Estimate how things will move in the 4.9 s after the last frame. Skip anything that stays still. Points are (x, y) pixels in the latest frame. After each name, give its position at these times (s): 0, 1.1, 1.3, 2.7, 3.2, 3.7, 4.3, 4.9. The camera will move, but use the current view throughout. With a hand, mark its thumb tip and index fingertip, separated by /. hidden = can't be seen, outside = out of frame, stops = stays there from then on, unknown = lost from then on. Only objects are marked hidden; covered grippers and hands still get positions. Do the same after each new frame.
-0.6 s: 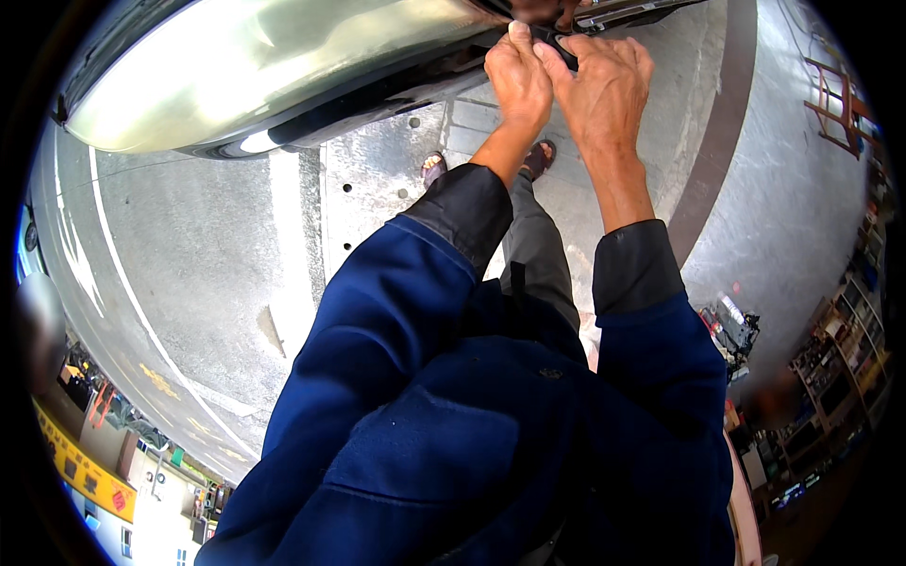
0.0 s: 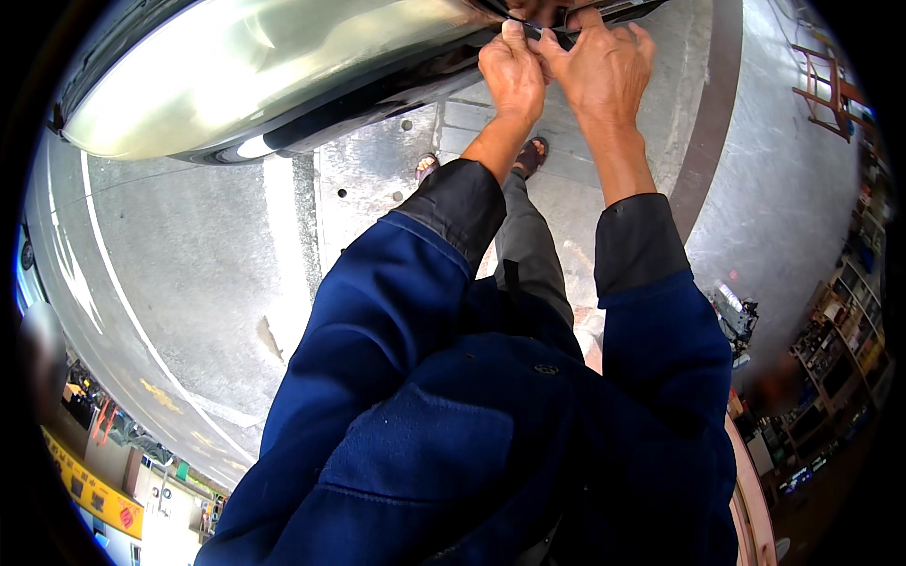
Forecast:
small black plastic piece: (558, 38) (572, 48) hidden (604, 248) (601, 238) (617, 250) hidden hidden
left hand: (510, 17)/(533, 50) (510, 20)/(545, 45) (511, 15)/(545, 50) (473, 33)/(487, 45) (468, 34)/(527, 55) (477, 37)/(550, 43) (258, 125)/(296, 139) (104, 110)/(117, 113)
right hand: (543, 28)/(576, 10) (558, 35)/(578, 36) (675, 73)/(688, 84) (590, 241)/(597, 245) (586, 231)/(595, 236) (600, 243)/(609, 251) (572, 206)/(585, 210) (574, 216)/(583, 221)

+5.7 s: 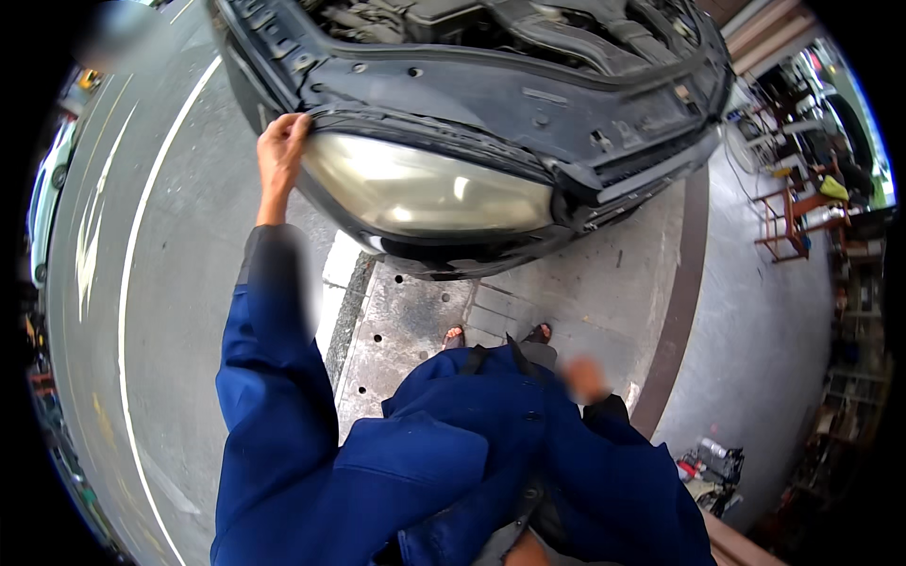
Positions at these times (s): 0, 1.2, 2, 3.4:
left hand: (316, 112)/(313, 110) (510, 149)/(506, 102) (553, 177)/(547, 161) (683, 339)/(677, 340)
right hand: (563, 371)/(566, 373) (551, 367)/(557, 369) (551, 382)/(555, 386) (690, 352)/(693, 344)

